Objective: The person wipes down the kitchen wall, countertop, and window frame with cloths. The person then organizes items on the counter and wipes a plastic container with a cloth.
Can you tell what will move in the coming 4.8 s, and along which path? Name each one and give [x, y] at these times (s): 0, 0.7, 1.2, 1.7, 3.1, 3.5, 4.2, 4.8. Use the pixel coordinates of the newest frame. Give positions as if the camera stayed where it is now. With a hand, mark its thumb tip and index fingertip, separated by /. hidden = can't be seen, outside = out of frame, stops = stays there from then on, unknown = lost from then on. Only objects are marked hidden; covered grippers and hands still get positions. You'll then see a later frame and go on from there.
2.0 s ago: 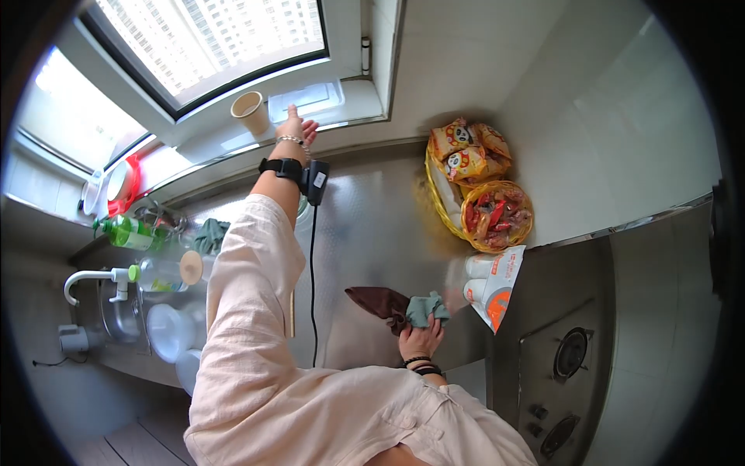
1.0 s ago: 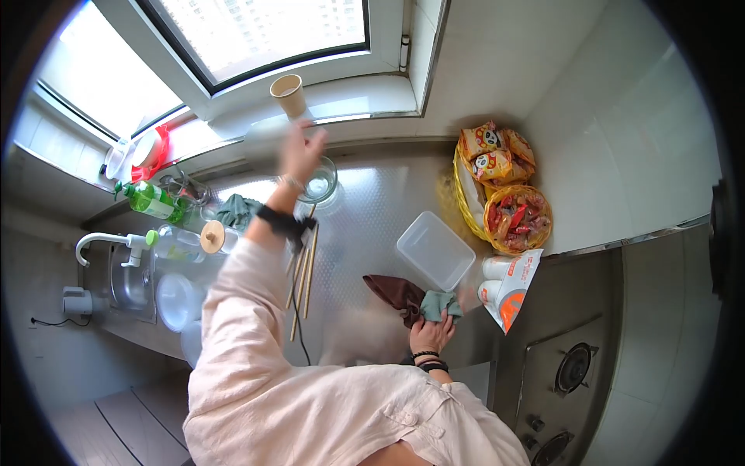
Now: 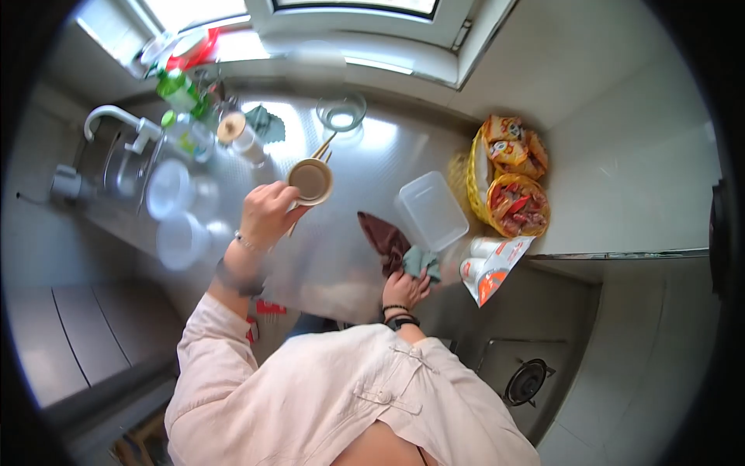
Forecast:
brown paper cup stack: [310, 182] [312, 213] stops
green cleaning cloth: [421, 263] [434, 286] [443, 67] [397, 42] [424, 49] [448, 53] [465, 58] [490, 43]
left hand: [304, 202]/[294, 194] [297, 252]/[289, 235] [274, 252]/[277, 236] [277, 259]/[283, 241] stops
right hand: [398, 270]/[406, 274] [443, 288]/[434, 287] [436, 40]/[437, 44] [384, 53]/[392, 46] [403, 56]/[420, 53] [431, 55]/[446, 55] [460, 66]/[464, 65] [484, 47]/[484, 34]

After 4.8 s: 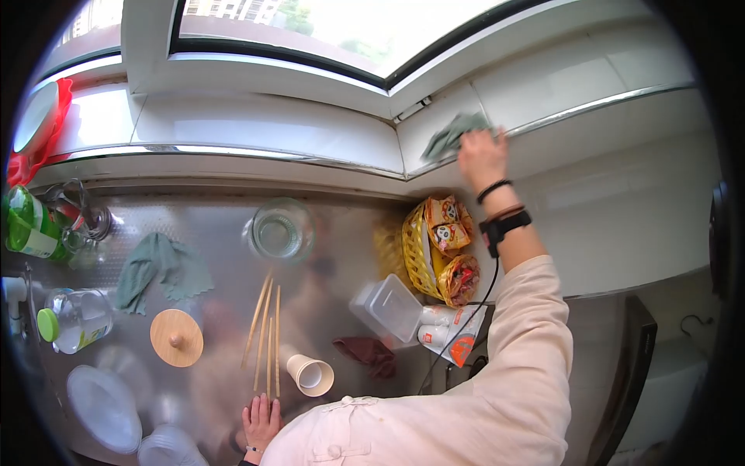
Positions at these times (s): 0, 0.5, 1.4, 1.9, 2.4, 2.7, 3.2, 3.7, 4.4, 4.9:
green cleaning cloth: [456, 135] [410, 130] [565, 57] [577, 47] [408, 131] [413, 154] [497, 96] [464, 90] [398, 148] [311, 117]
right hand: [465, 153]/[467, 136] [421, 148]/[420, 141] [552, 79]/[565, 67] [558, 69]/[575, 53] [409, 149]/[408, 142] [419, 169]/[416, 158] [502, 112]/[505, 93] [468, 118]/[475, 95] [400, 150]/[402, 143] [313, 139]/[315, 118]

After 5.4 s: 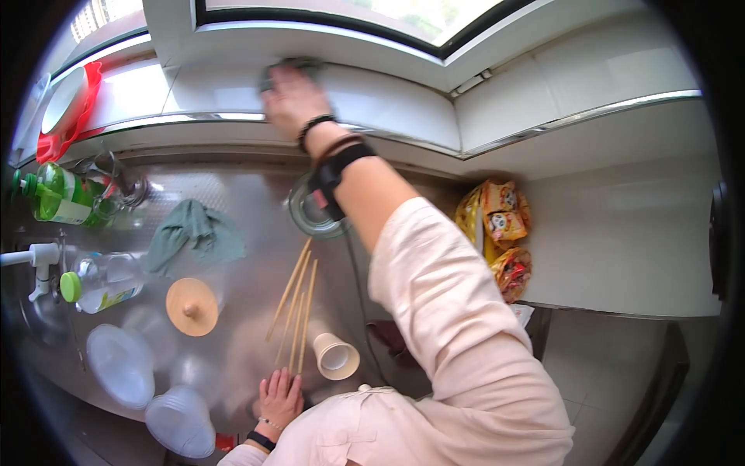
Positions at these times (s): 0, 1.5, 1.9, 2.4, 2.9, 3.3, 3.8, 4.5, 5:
green cleaning cloth: [291, 75] [450, 134] [268, 85] [387, 100] [372, 156] [428, 302] [409, 369] [448, 174] [403, 173]
left hand: [298, 393]/[298, 377] [296, 392]/[296, 377] [297, 392]/[296, 377] [297, 393]/[296, 377] [299, 394]/[299, 378] [298, 409]/[299, 404] [404, 357]/[407, 340] [449, 166]/[454, 160] [395, 149]/[400, 137]
right hand: [277, 93]/[288, 72] [432, 134]/[449, 126] [238, 108]/[268, 76] [348, 108]/[376, 95] [401, 131]/[388, 130] [475, 279]/[443, 271] [437, 367]/[435, 346] [389, 355]/[391, 336] [390, 354]/[392, 336]

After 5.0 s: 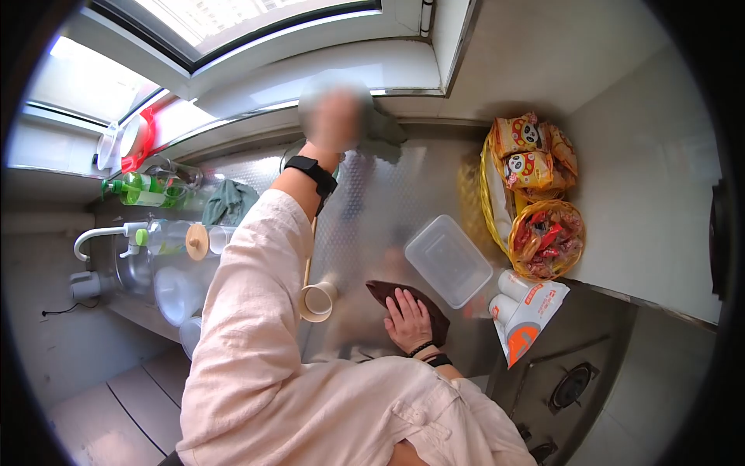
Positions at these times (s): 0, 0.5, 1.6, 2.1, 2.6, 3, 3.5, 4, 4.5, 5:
green cleaning cloth: [375, 126] [332, 131] [256, 128] [227, 137] [237, 144] [247, 144] [311, 114] [412, 109] [401, 123] [407, 124]
left hand: [357, 106]/[357, 94] [305, 118]/[304, 104] [266, 121]/[265, 114] [250, 125]/[248, 118] [215, 128]/[213, 127] [232, 126]/[233, 125] [304, 107]/[305, 106] [415, 102]/[415, 97] [393, 102]/[396, 92] [393, 105]/[397, 96]

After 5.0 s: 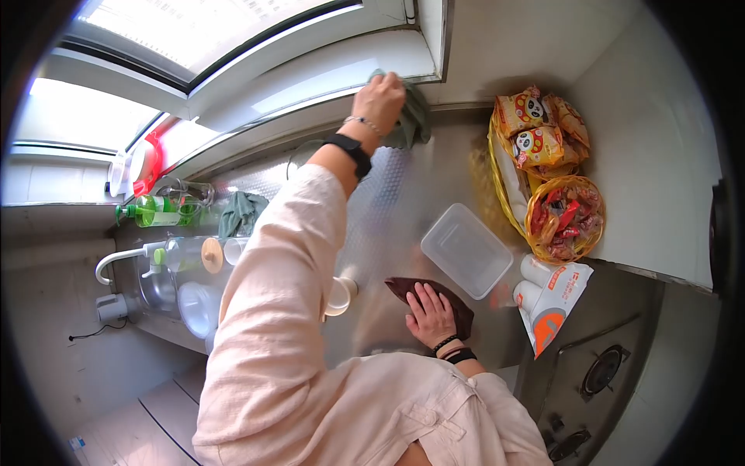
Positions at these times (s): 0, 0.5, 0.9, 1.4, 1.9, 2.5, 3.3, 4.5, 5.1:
clear rectangular plastic container: [467, 250] [467, 250] [467, 250] [467, 250] [467, 250] [467, 250] [467, 250] [415, 312] [370, 309]
green cleaning cloth: [406, 114] [319, 132] [270, 144] [255, 155] [269, 148] [301, 134] [395, 335] [400, 340] [400, 340]
dark brown cloth: [432, 304] [432, 304] [432, 304] [432, 304] [432, 304] [432, 304] [432, 304] [432, 304] [455, 344]
left hand: [389, 98]/[391, 88] [286, 122]/[287, 112] [246, 137]/[242, 126] [221, 149]/[214, 141] [240, 135]/[240, 133] [214, 152]/[216, 125] [345, 366]/[356, 354] [363, 369]/[364, 332] [340, 369]/[331, 335]

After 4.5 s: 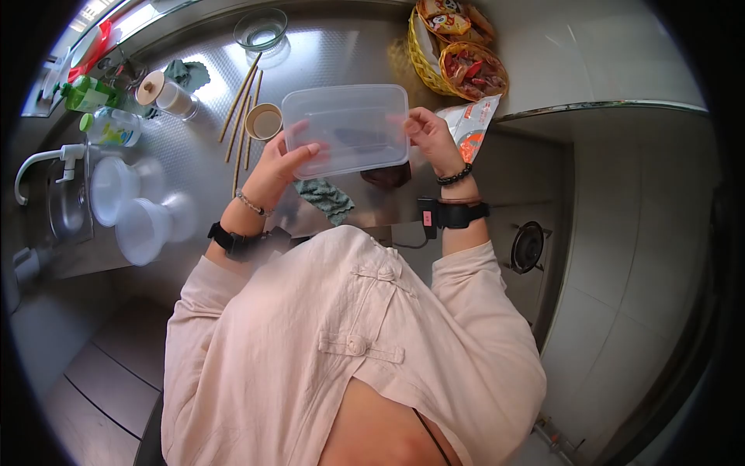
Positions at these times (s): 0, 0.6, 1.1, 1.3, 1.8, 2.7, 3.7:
clear rectangular plastic container: [346, 129] [305, 119] [317, 132] [330, 126] [303, 110] [325, 71] outside
dark brown cloth: [387, 174] [391, 140] [329, 108] [289, 119] [325, 96] [334, 110] [298, 99]
left hand: [309, 143]/[305, 121] [282, 150]/[271, 128] [304, 168]/[295, 138] [305, 166]/[293, 134] [288, 137]/[276, 120] [252, 100]/[277, 100] [245, 109]/[241, 91]
right hand: [402, 124]/[393, 121] [405, 137]/[400, 134] [306, 138]/[308, 106] [283, 157]/[266, 133] [317, 127]/[315, 106] [329, 76]/[318, 62] outside

